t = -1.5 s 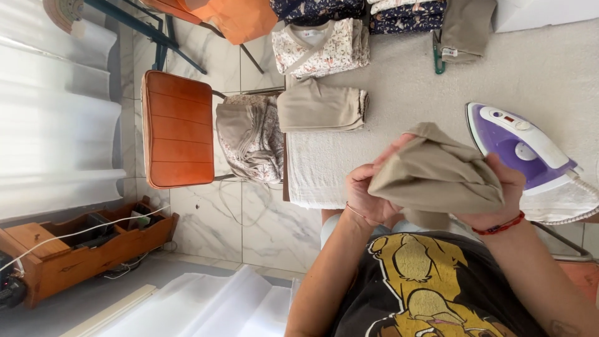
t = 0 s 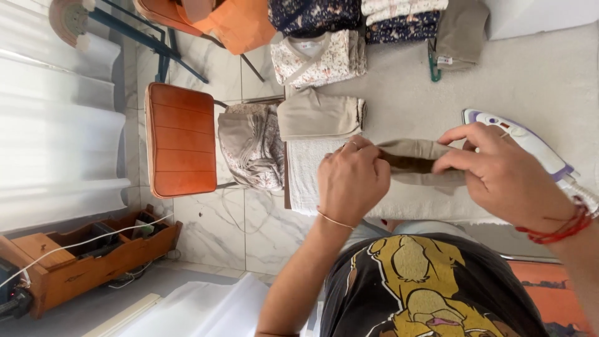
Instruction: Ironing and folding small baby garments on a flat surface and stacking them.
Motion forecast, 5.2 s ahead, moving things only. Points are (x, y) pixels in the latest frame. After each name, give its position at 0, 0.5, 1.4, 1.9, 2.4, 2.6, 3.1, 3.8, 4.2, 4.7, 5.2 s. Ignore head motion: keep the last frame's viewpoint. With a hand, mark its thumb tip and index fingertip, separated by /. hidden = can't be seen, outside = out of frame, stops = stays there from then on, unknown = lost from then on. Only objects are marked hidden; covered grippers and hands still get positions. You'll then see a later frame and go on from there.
beige baby pants: (416, 161) (429, 171) (435, 172) (410, 159) (413, 138) (421, 142) (431, 147) (364, 171) (378, 189) (381, 186) (383, 187)
left hand: (371, 157)/(372, 168) (388, 167)/(382, 162) (378, 154)/(391, 163) (362, 151)/(378, 156) (368, 152)/(356, 139) (366, 167)/(355, 149) (340, 143)/(350, 142) (319, 171)/(313, 171) (317, 212)/(330, 210) (327, 196)/(323, 201) (332, 197)/(324, 194)
right hand: (471, 161)/(446, 168) (501, 174)/(451, 184) (489, 188)/(474, 192) (463, 174)/(436, 179) (457, 143)/(468, 129) (473, 161)/(468, 137) (431, 212)/(426, 205) (389, 116)/(399, 103) (450, 193)/(446, 194) (440, 182)/(446, 184) (446, 181)/(453, 175)

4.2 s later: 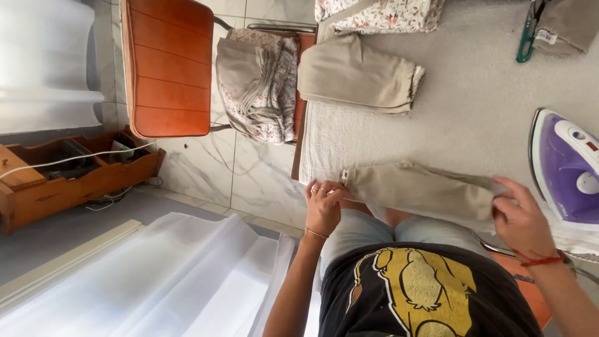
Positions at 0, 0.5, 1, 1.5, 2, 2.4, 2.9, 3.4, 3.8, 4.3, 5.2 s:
beige baby pants: (416, 189) (417, 186) (418, 188) (431, 184) (421, 181) (454, 189) (452, 177) outside (592, 7) (571, 24) (571, 24)
beige baby pants: (358, 75) (358, 75) (358, 75) (358, 75) (358, 75) (358, 75) (358, 75) (358, 75) (358, 75) (363, 70) outside
left hand: (334, 196)/(350, 198) (347, 178)/(342, 182) (353, 180)/(344, 175) (409, 199)/(410, 164) (376, 184)/(363, 180) (451, 194)/(448, 177) (418, 162)/(417, 155) (406, 143)/(408, 140) (406, 143)/(403, 137) (409, 87)/(402, 92) outside
right hand: (493, 205)/(488, 205) (488, 191)/(492, 193) (497, 193)/(505, 187) (486, 195)/(485, 187) (459, 211)/(468, 172) (481, 193)/(490, 182) (492, 177)/(503, 170) outside (593, 26)/outside (489, 104)/(498, 90) (493, 35)/outside

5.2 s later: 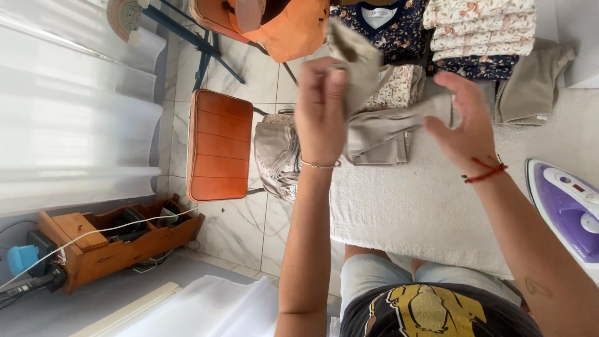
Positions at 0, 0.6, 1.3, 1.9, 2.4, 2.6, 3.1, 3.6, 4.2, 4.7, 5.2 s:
beige baby pants: (356, 66) (549, 171) (424, 187) (419, 186) (421, 179) (418, 182) (414, 180) (417, 187) (470, 247) (418, 205) (399, 203)
purple and white iron: (567, 208) (567, 208) (566, 205) (520, 254) (428, 214) (445, 218) (418, 218) (499, 244) (578, 234) (578, 234) (457, 221)
left hand: (340, 76)/(344, 70) (453, 113)/(471, 112) (372, 200)/(362, 203) (361, 200)/(357, 204) (367, 203)/(361, 202) (364, 203)/(360, 203) (357, 203)/(358, 200) (363, 178)/(357, 183) (440, 262)/(461, 265) (381, 179)/(370, 177) (371, 187)/(358, 185)
right hand: (427, 119)/(442, 72) outside (564, 209)/(592, 185) (512, 269)/(516, 241) (412, 226)/(409, 201) (436, 232)/(437, 206) (406, 237)/(407, 212) (494, 246)/(502, 221) (464, 257)/(469, 248) (574, 229)/(598, 213) (454, 229)/(452, 204)

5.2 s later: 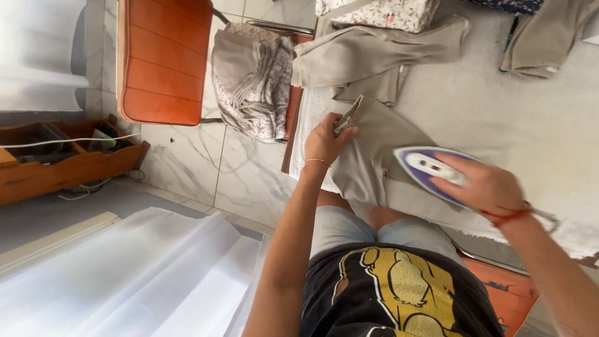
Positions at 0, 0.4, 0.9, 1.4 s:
beige baby pants: (379, 150) (369, 151) (418, 166) (444, 150)
purple and white iron: (445, 175) (423, 165) (549, 184) (549, 184)
left hand: (356, 128)/(340, 124) (352, 143)/(333, 134) (396, 179)/(391, 173) (441, 177)/(416, 183)
right hand: (437, 183)/(439, 156) (419, 172)/(419, 147) (450, 184)/(470, 156) (440, 189)/(447, 171)

